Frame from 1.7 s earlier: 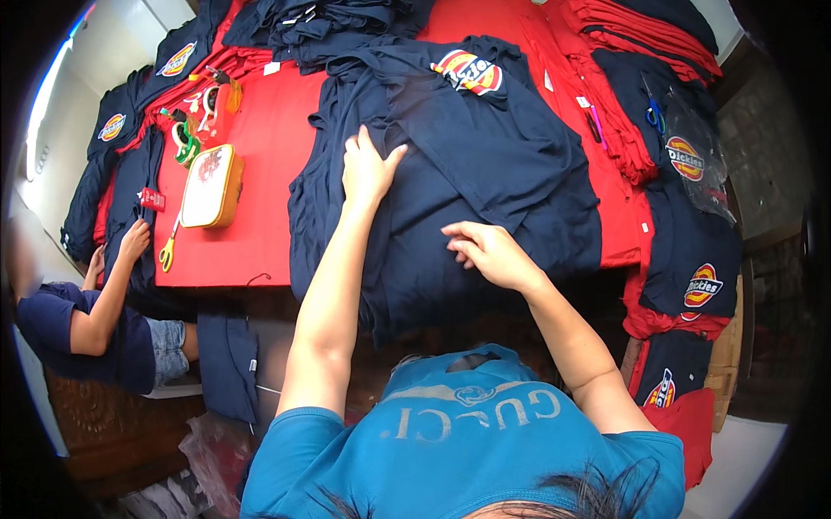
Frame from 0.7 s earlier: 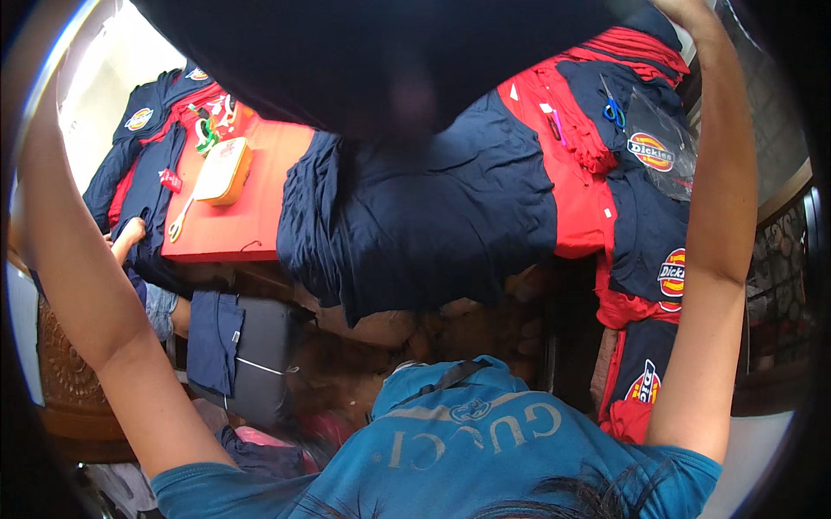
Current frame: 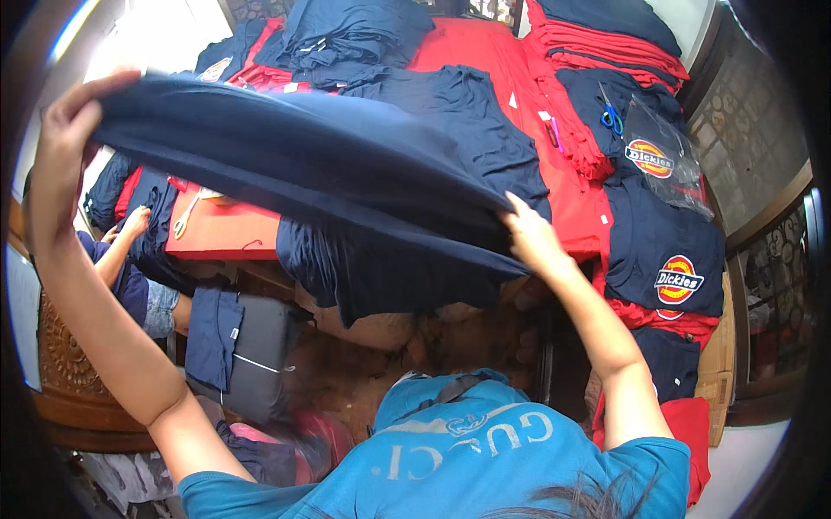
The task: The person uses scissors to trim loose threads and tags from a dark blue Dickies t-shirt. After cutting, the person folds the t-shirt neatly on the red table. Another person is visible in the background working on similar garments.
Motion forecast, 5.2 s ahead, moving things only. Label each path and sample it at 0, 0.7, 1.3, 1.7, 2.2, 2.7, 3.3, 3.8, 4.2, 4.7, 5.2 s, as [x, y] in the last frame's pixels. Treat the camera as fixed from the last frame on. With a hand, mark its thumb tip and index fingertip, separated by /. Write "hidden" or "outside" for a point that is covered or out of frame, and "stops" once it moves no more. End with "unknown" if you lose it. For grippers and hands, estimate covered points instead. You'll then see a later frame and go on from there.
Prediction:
navy sleeveless Dickies shirt: [325, 162] [366, 56] [424, 238] [417, 201] [427, 200] [417, 145] [411, 163] [419, 219] [418, 219] [420, 185] [409, 167]
left hand: [104, 106]/[130, 72] [90, 168]/[96, 156] [293, 403]/[306, 401] [304, 234]/[297, 227] [352, 116]/[346, 101] [280, 20]/[280, 12] [317, 277]/[321, 268] [350, 381]/[349, 376] [380, 362]/[379, 348] [412, 216]/[403, 201] [353, 118]/[345, 104]
right hand: [519, 236]/[502, 214] [643, 76]/[632, 57] [592, 341]/[590, 335] [555, 218]/[553, 216] [481, 85]/[468, 67] outside [543, 249]/[529, 235] [543, 344]/[536, 338] [515, 326]/[506, 314] [450, 211]/[452, 203] [465, 108]/[460, 100]

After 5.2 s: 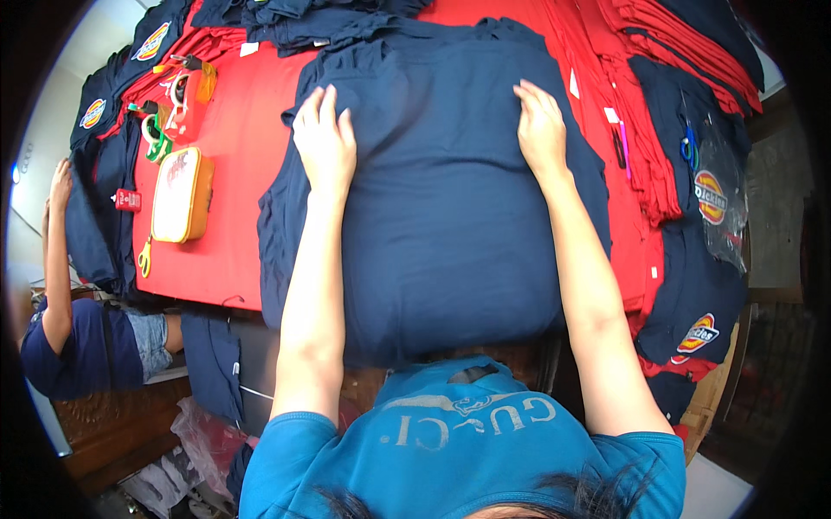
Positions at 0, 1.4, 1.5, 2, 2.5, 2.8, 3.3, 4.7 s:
navy sleeveless Dickies shirt: [439, 195] [455, 214] [455, 240] [456, 284] [453, 293] [456, 370] [478, 420] [484, 182]
left hand: [347, 110]/[332, 88] [405, 278]/[405, 245] [408, 337]/[411, 308] [398, 349]/[360, 335] [404, 414]/[397, 402] [387, 445]/[389, 430] [350, 498]/[355, 470] [135, 212]/[124, 184]
right hand: [524, 103]/[518, 89] [532, 254]/[533, 221] [547, 292]/[548, 264] [540, 326]/[571, 302] [541, 366]/[539, 355] [564, 380]/[556, 376] [603, 452]/[601, 439] [742, 194]/[738, 189]

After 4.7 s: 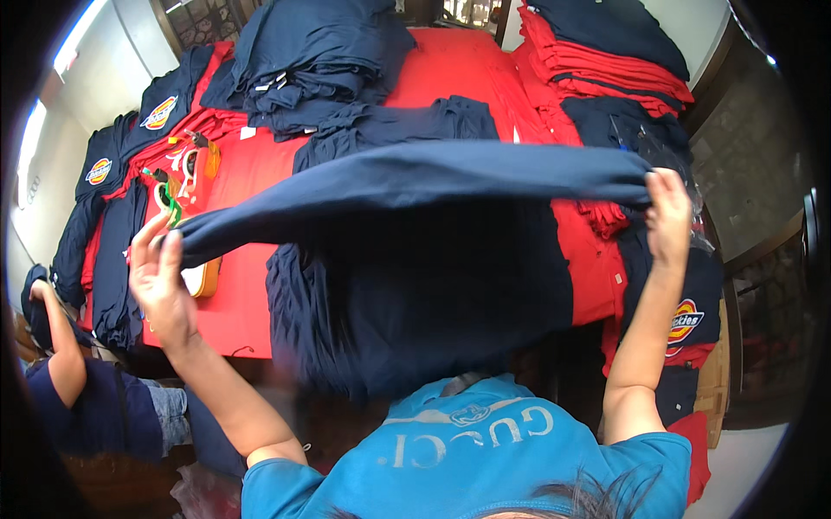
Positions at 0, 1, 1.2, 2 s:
navy sleeveless Dickies shirt: [422, 188] outside [469, 45] [463, 80]
left hand: [187, 235]/[179, 213] outside [395, 65]/[397, 65] [504, 472]/[545, 465]
right hand: [665, 177]/[661, 176] [553, 25]/[552, 23] [546, 81]/[545, 79] [470, 281]/[465, 267]

